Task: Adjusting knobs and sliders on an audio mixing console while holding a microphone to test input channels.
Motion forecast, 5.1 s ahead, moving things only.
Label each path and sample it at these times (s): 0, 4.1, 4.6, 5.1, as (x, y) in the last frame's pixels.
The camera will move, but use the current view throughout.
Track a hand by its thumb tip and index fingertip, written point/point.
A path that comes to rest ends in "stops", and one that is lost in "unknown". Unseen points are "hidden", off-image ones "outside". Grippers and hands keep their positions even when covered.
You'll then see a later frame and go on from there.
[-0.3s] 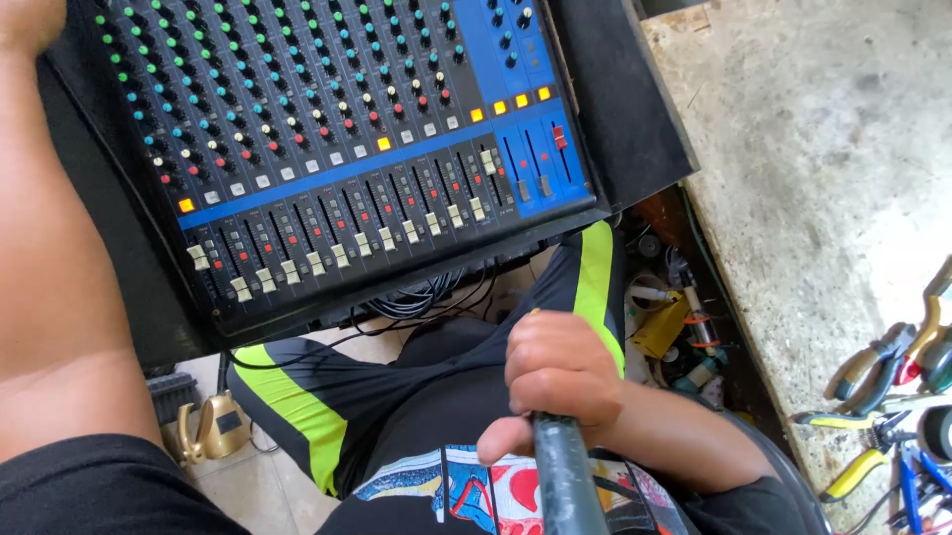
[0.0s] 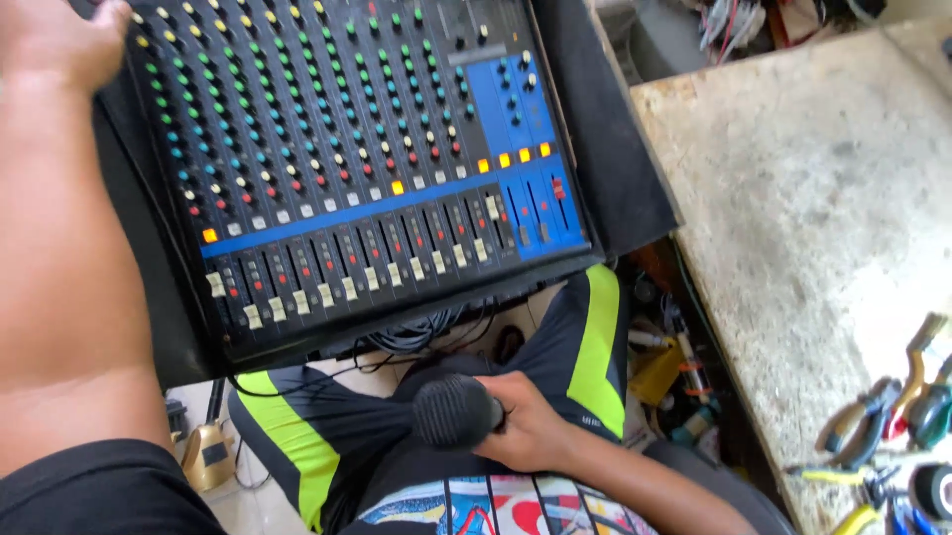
dark handheld microphone: (464, 412) (845, 233) (773, 151) (787, 146)
right hand: (445, 432)/(446, 419) (755, 257)/(746, 283) (710, 175)/(714, 209) (711, 178)/(715, 215)

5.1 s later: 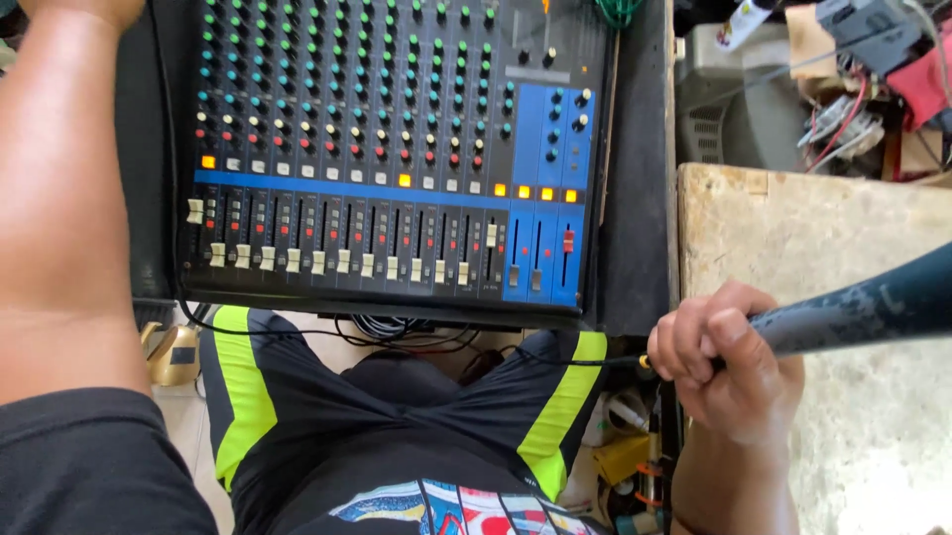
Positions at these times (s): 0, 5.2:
dark handheld microphone: (826, 320) (744, 399)
right hand: (721, 319)/(712, 359) (679, 377)/(705, 354)

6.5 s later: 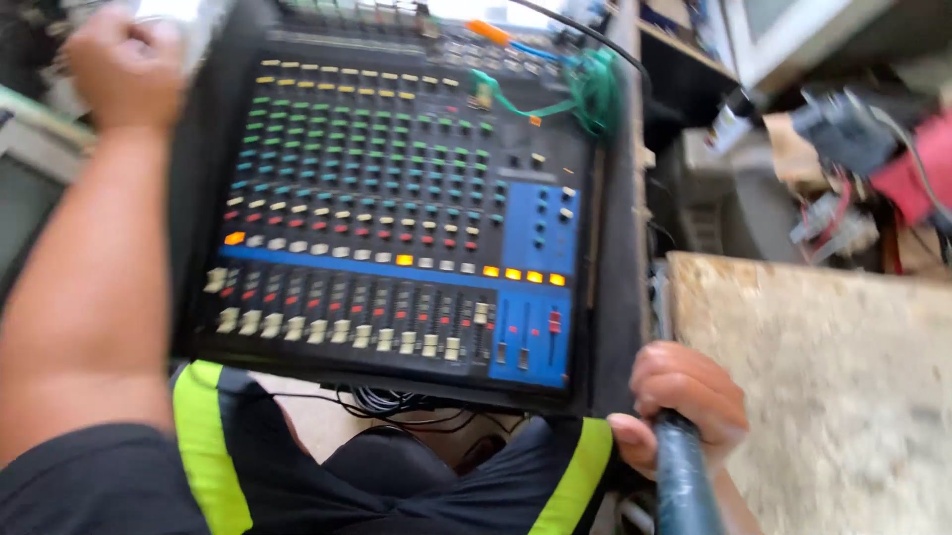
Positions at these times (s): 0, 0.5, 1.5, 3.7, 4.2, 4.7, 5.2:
dark handheld microphone: (681, 468) (678, 456) (676, 441) stops
left hand: (160, 36)/(153, 53) (200, 71)/(196, 96) (210, 79)/(206, 93) (304, 78)/(292, 83) (518, 146)/(519, 106) (509, 151)/(508, 128) (548, 147)/(547, 143)
right hand: (617, 421)/(644, 414) (615, 397)/(636, 413) (617, 401)/(639, 397) (626, 413)/(652, 395) stops

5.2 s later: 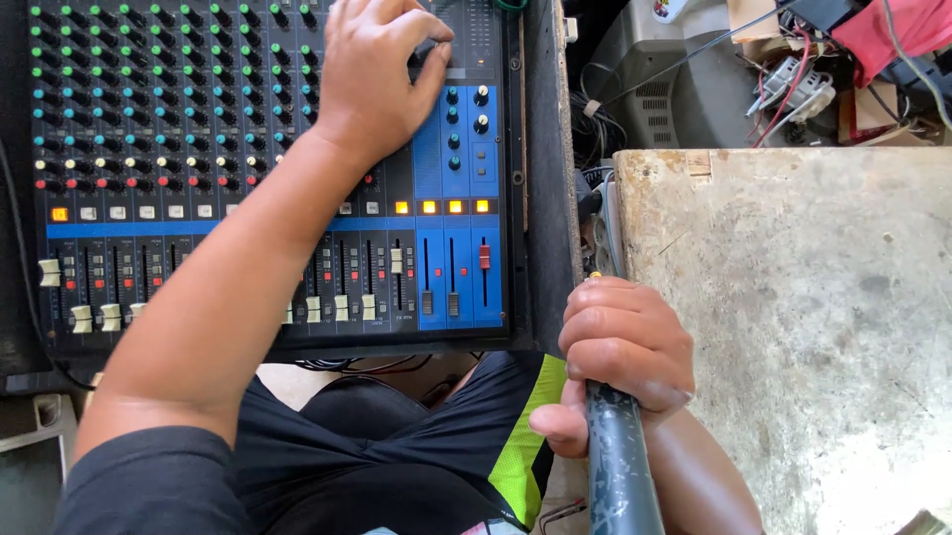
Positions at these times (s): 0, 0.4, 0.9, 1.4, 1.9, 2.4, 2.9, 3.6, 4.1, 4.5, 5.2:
left hand: (446, 44)/(444, 39) (465, 88)/(454, 73) (467, 169)/(462, 161) (462, 146)/(457, 134) (467, 151)/(455, 144) (468, 172)/(457, 155) (459, 176)/(457, 160) (469, 173)/(447, 158) (472, 173)/(455, 159) (471, 177)/(453, 159) (463, 172)/(453, 160)

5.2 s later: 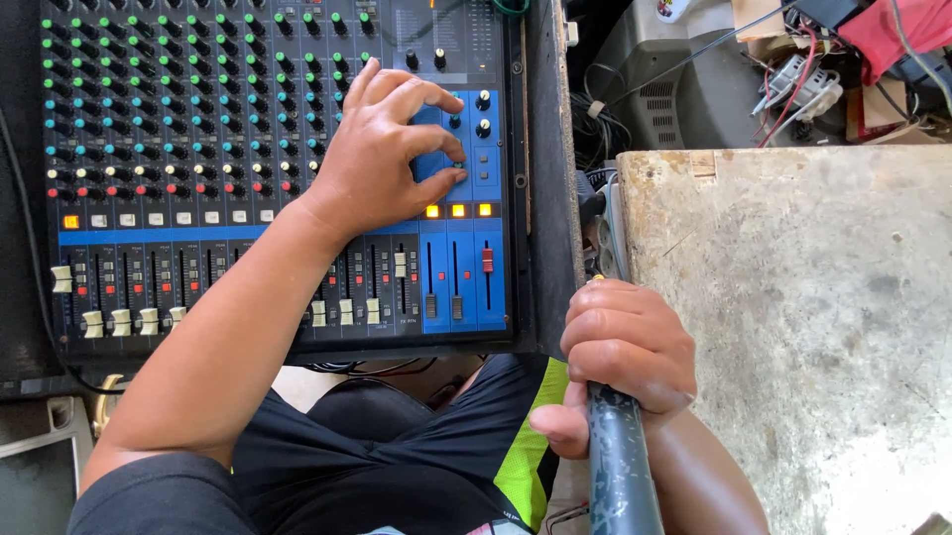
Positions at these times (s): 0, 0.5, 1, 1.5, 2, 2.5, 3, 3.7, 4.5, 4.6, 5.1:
white mixer fader: (400, 265) (400, 265) (400, 265) (402, 286) (404, 305) (397, 275) (396, 264) stops
left hand: (464, 174)/(454, 163) (464, 178)/(449, 159) (462, 173)/(451, 160) (407, 241)/(396, 235) (406, 310)/(398, 297) (399, 282)/(388, 271) (389, 275)/(381, 273) (416, 296)/(415, 288) (417, 291)/(417, 270) stops

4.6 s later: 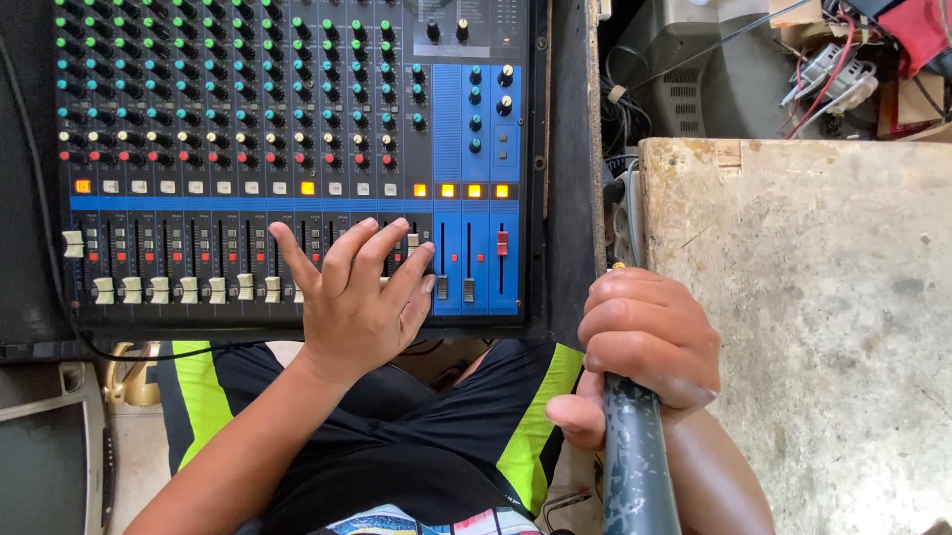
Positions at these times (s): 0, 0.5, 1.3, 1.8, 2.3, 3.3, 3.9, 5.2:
white mixer fader: (414, 244) (413, 244) (413, 243) (413, 248) (416, 247) (415, 278) (413, 257) (410, 250)
left hand: (431, 273)/(432, 254) (436, 274)/(432, 253) (447, 271)/(427, 256) (436, 281)/(420, 274) (427, 278)/(414, 278) (412, 274)/(408, 276) (413, 258)/(399, 266) (410, 258)/(398, 269)

